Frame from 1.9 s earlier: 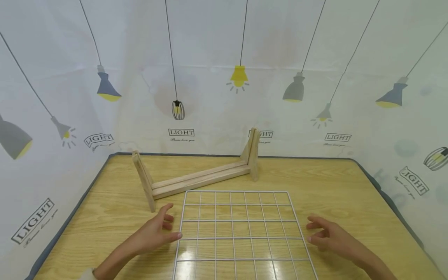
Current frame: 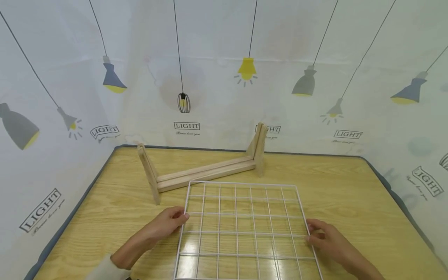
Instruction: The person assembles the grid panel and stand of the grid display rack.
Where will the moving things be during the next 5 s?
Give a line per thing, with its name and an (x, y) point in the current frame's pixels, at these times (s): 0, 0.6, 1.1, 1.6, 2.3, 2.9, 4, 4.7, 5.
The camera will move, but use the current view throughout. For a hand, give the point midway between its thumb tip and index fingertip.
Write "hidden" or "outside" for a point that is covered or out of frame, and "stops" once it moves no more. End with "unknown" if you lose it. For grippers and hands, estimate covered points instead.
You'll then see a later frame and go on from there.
white wire grid panel: (246, 234) (246, 226) (247, 213) (247, 205) (247, 200) (248, 195) (250, 189) (252, 185) (252, 183)
left hand: (188, 215) (189, 203) (187, 189) (186, 184) (185, 176) (191, 174) (189, 164) stops
right hand: (302, 225) (304, 216) (304, 203) (306, 194) (310, 184) (314, 177) (317, 170) (320, 167) (322, 165)

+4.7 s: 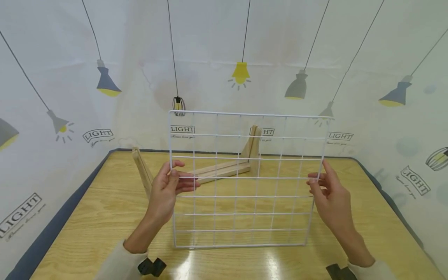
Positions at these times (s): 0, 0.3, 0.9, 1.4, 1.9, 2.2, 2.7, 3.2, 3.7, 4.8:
white wire grid panel: (246, 187) (246, 184) (248, 180) (247, 177) (248, 173) (249, 174) (256, 173) (265, 167) (269, 166) (272, 166)
left hand: (185, 165) (184, 163) (186, 163) (183, 161) (182, 159) (186, 159) (191, 160) (163, 151) (137, 148) (147, 156)
right hand: (313, 167) (315, 165) (259, 183) (240, 178) (240, 173) (244, 173) (248, 172) (257, 170) (260, 169) (262, 169)

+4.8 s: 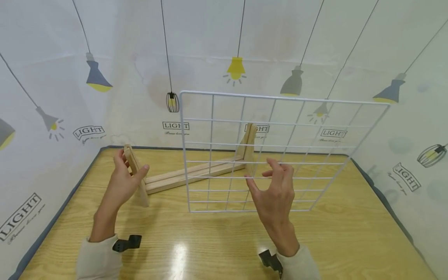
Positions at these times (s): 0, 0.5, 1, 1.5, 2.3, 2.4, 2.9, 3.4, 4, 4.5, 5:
wooden slotted stand: (196, 173) (197, 173) (198, 173) (201, 173) (210, 175) (212, 175) (219, 177) (226, 181) (234, 185) stops
left hand: (140, 153) (143, 161) (144, 161) (148, 162) (157, 160) (158, 160) (165, 161) (171, 162) (179, 164) stops

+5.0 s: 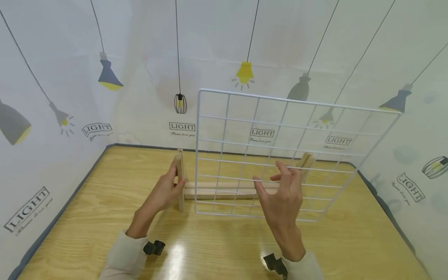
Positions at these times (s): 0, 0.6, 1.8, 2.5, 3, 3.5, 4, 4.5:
white wire grid panel: (275, 166) (273, 150) (272, 125) (273, 114) (273, 110) (273, 103) (271, 101) (273, 97)
right hand: (265, 168) (263, 155) (261, 132) (260, 121) (261, 116) (261, 109) (260, 107) (260, 104)

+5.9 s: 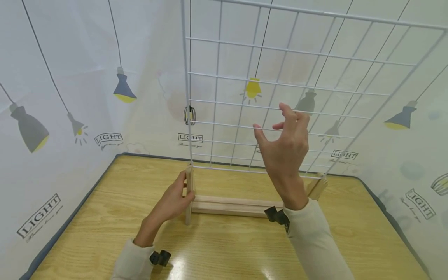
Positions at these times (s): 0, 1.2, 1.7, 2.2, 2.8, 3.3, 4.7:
white wire grid panel: (281, 110) (277, 115) (274, 119) (272, 121) (271, 124) (270, 126) (272, 129)
right hand: (267, 116) (263, 122) (261, 125) (260, 127) (259, 129) (259, 131) (260, 135)

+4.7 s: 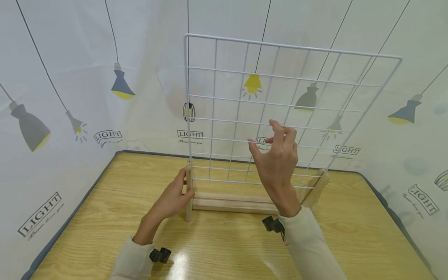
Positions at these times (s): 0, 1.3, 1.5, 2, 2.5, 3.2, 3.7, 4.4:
left hand: (194, 175) (195, 175) (195, 175) (195, 175) (195, 175) (195, 174) (197, 149) (202, 137)

